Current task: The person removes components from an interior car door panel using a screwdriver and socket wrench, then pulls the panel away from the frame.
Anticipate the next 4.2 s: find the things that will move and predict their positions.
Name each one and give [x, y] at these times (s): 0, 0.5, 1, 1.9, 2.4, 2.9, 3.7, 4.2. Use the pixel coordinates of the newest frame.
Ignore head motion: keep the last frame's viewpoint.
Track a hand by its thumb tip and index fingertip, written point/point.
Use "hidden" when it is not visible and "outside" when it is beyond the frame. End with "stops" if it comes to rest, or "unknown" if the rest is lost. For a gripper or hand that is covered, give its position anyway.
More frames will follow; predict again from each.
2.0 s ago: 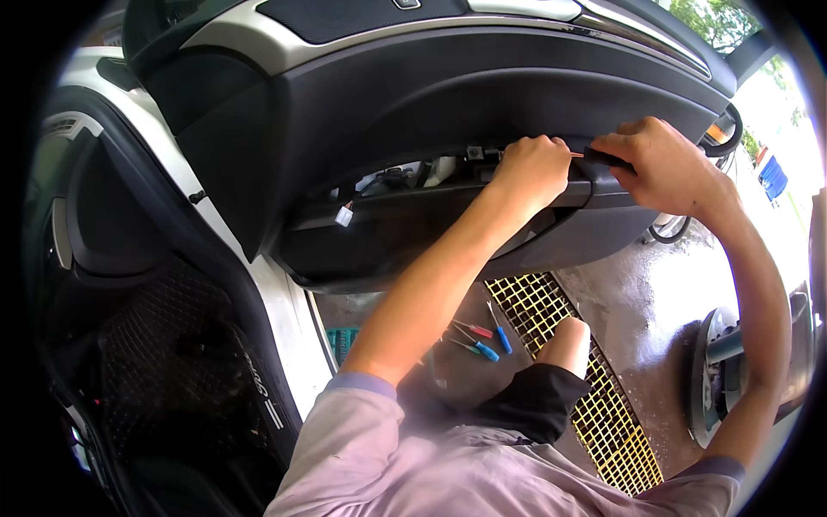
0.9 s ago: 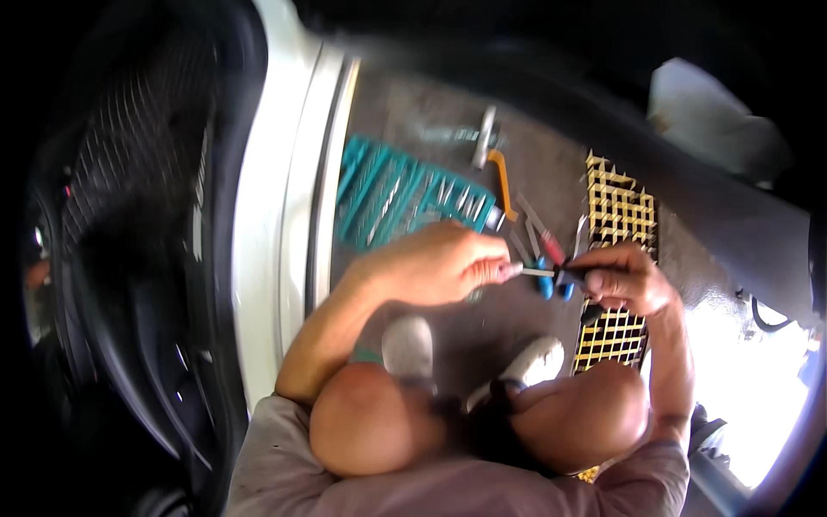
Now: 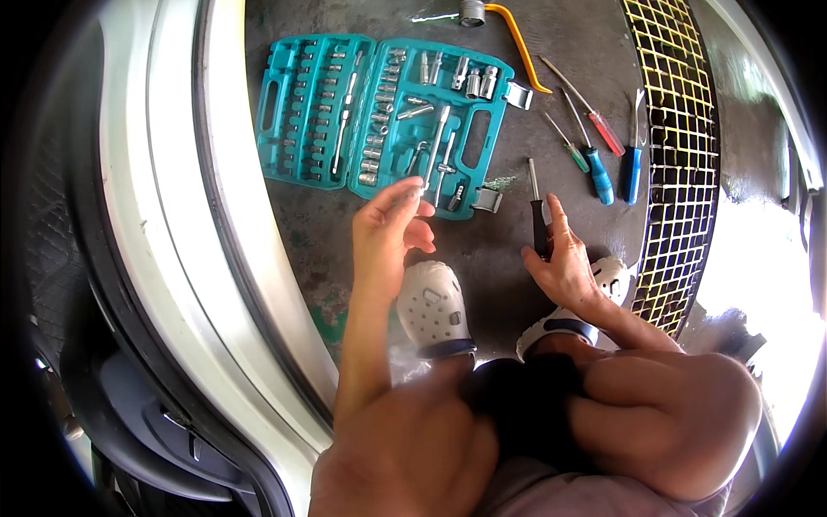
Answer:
black-handled socket screwdriver: [538, 220] [536, 208] [535, 211] [536, 215] [514, 217] [379, 157] [358, 143] [363, 143]
ratchet wrench: hidden hidden hidden [556, 274] [533, 282] [551, 216] [543, 235] [543, 235]
small chrome socket: [419, 193] [399, 130] [427, 60] hidden hidden hidden hidden hidden
left hand: [412, 195]/[422, 182] [406, 123]/[402, 137] [447, 58]/[415, 77] [517, 139]/[538, 158] [493, 123]/[520, 148] [385, 123]/[408, 131] [362, 121]/[384, 122] [369, 119]/[391, 128]
right hand: [532, 252]/[555, 198] [521, 248]/[548, 202] [522, 250]/[545, 202] [537, 279]/[559, 198] [537, 280]/[526, 241] [553, 219]/[549, 197] [412, 64]/[422, 60] [413, 61]/[428, 61]

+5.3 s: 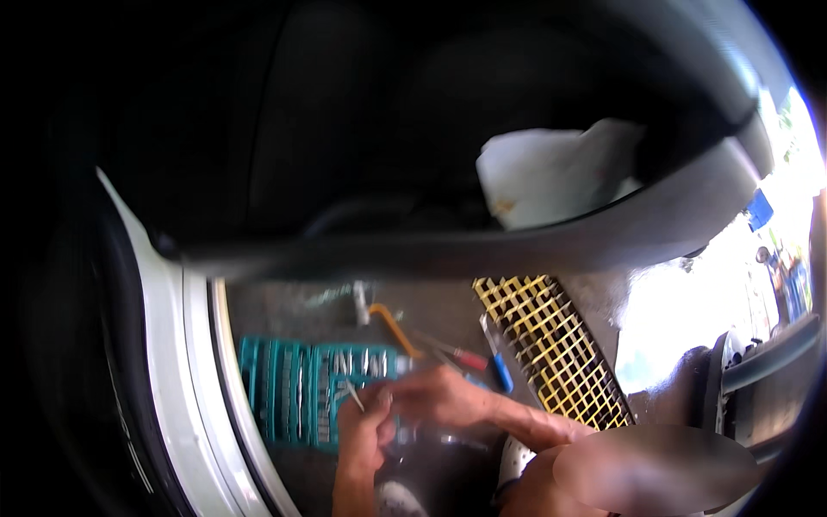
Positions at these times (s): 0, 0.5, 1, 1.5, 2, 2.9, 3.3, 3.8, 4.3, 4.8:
black-handled socket screwdriver: [359, 403] [402, 247] outside outside outside outside outside outside outside [377, 380]
short chrome socket: hidden [759, 146] [669, 35] [661, 36] [657, 35] outside outside outside outside [612, 336]
left hand: [389, 393]/[395, 386] [379, 226]/[376, 194] outside outside outside outside outside outside outside [578, 328]/[558, 287]
right hand: [403, 410]/[382, 394] [756, 173]/[751, 118] [690, 52]/[677, 34] [678, 45]/[678, 45] [671, 43]/[686, 55] outside outside outside [723, 4]/outside [586, 380]/[617, 305]

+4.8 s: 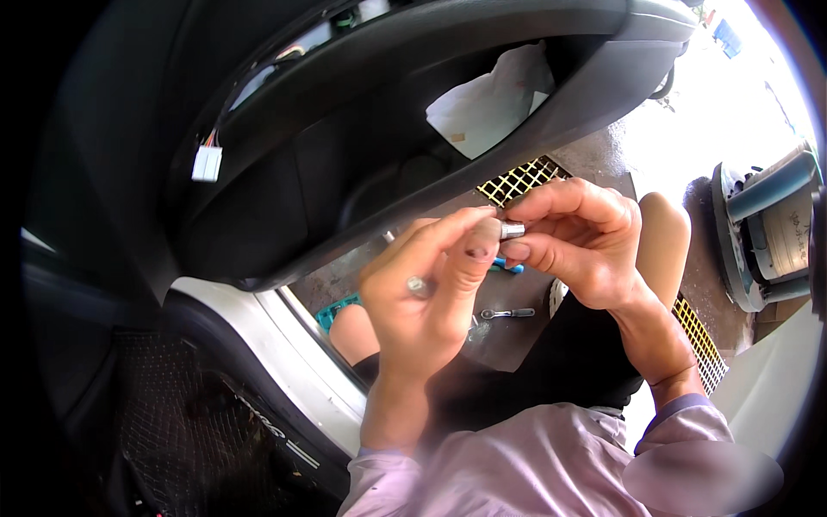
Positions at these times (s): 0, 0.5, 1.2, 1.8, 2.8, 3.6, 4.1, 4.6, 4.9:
black-handled socket screwdriver: [417, 286] [390, 283] [397, 288] [400, 282] [403, 271] [249, 424] [230, 446] [234, 431] [239, 424]
short chrome socket: [512, 230] [473, 236] [479, 243] [472, 243] [453, 254] [368, 290] [380, 271] [390, 280] [389, 285]
left hand: [485, 235]/[478, 215] [451, 239]/[451, 227] [461, 246]/[455, 233] [453, 243]/[451, 231] [441, 243]/[438, 239] [439, 413]/[444, 409] [445, 433]/[442, 433] [457, 424]/[448, 409] [455, 417]/[445, 404]
right hand: [511, 253]/[508, 215] [486, 255]/[481, 221] [493, 260]/[483, 232] [485, 261]/[477, 234] [457, 271]/[455, 250] [374, 291]/[372, 285] [382, 272]/[383, 265] [394, 279]/[394, 274] [394, 286]/[392, 281]

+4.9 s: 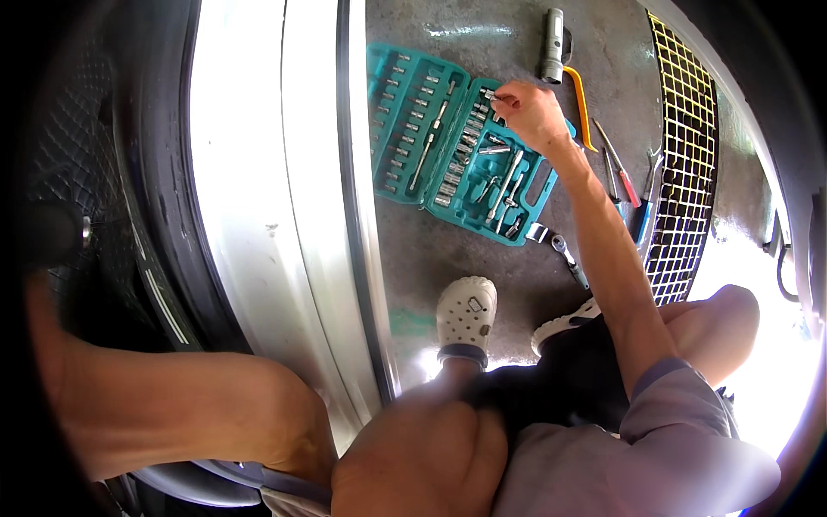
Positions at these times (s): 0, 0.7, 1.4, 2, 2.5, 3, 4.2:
black-handled socket screwdriver: [54, 233] [52, 231] [49, 221] hidden hidden hidden [69, 137]
left hand: [502, 462]/[510, 435] [493, 453]/[494, 422] [499, 449]/[488, 428] [516, 406]/[503, 387] [525, 407]/[512, 388] [528, 409]/[515, 391] [532, 416]/[517, 394]
right hand: [499, 103]/[498, 95] [499, 89]/[498, 80] [497, 88]/[488, 73] [491, 89]/[480, 77] [495, 89]/[489, 82] [491, 101]/[487, 88] [489, 112]/[479, 108]

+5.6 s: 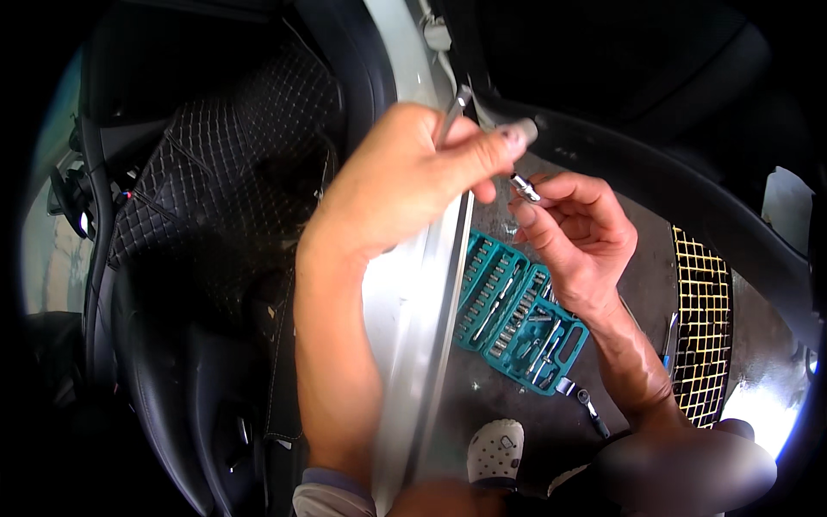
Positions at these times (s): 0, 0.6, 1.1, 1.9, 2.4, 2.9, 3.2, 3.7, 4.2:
black-handled socket screwdriver: [450, 121] [467, 114] [478, 119] [477, 116] [480, 116] [485, 119] [382, 185] hidden hidden
chrome socket: [525, 189] [547, 178] [553, 181] [555, 176] [555, 177] [559, 180] [665, 158] hidden hidden
left hand: [518, 145]/[494, 172] [549, 153]/[533, 151] [553, 159]/[544, 152] [548, 163]/[545, 148] [547, 163]/[546, 147] [541, 167]/[539, 150] [515, 169]/[525, 175] unknown
right hand: [523, 214]/[536, 184] [544, 204]/[554, 168] [553, 207]/[559, 165] [553, 204]/[559, 167] [552, 204]/[559, 167] [550, 206]/[557, 170] [670, 201]/[699, 146] unknown

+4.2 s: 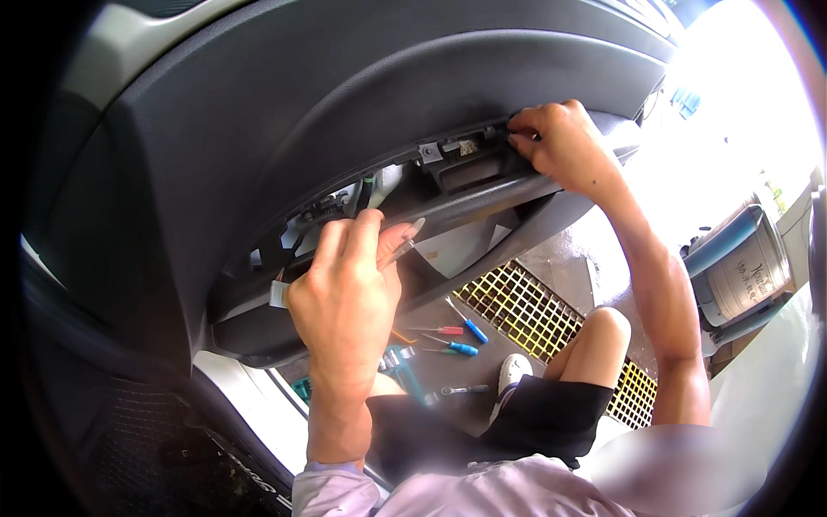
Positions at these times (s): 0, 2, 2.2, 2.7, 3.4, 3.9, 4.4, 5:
black-handled socket screwdriver: [398, 252] [404, 249] [403, 246] [406, 245] [409, 251] [419, 236] [400, 355] hidden
chrome socket: [512, 131] [507, 130] [504, 131] [439, 140] [433, 147] [433, 139] [372, 301] [350, 369]
left hand: [398, 230]/[377, 220] [399, 226]/[379, 221] [400, 225]/[380, 222] [398, 225]/[380, 221] [395, 232]/[382, 226] [399, 223]/[377, 221] [382, 354]/[371, 351] [464, 484]/[462, 482]
right hand: [521, 138]/[517, 127] [516, 136]/[517, 129] [516, 134]/[513, 123] [452, 146]/[443, 127] [450, 151]/[448, 136] [446, 140]/[443, 123] [450, 299]/[442, 297] [354, 368]/[350, 364]

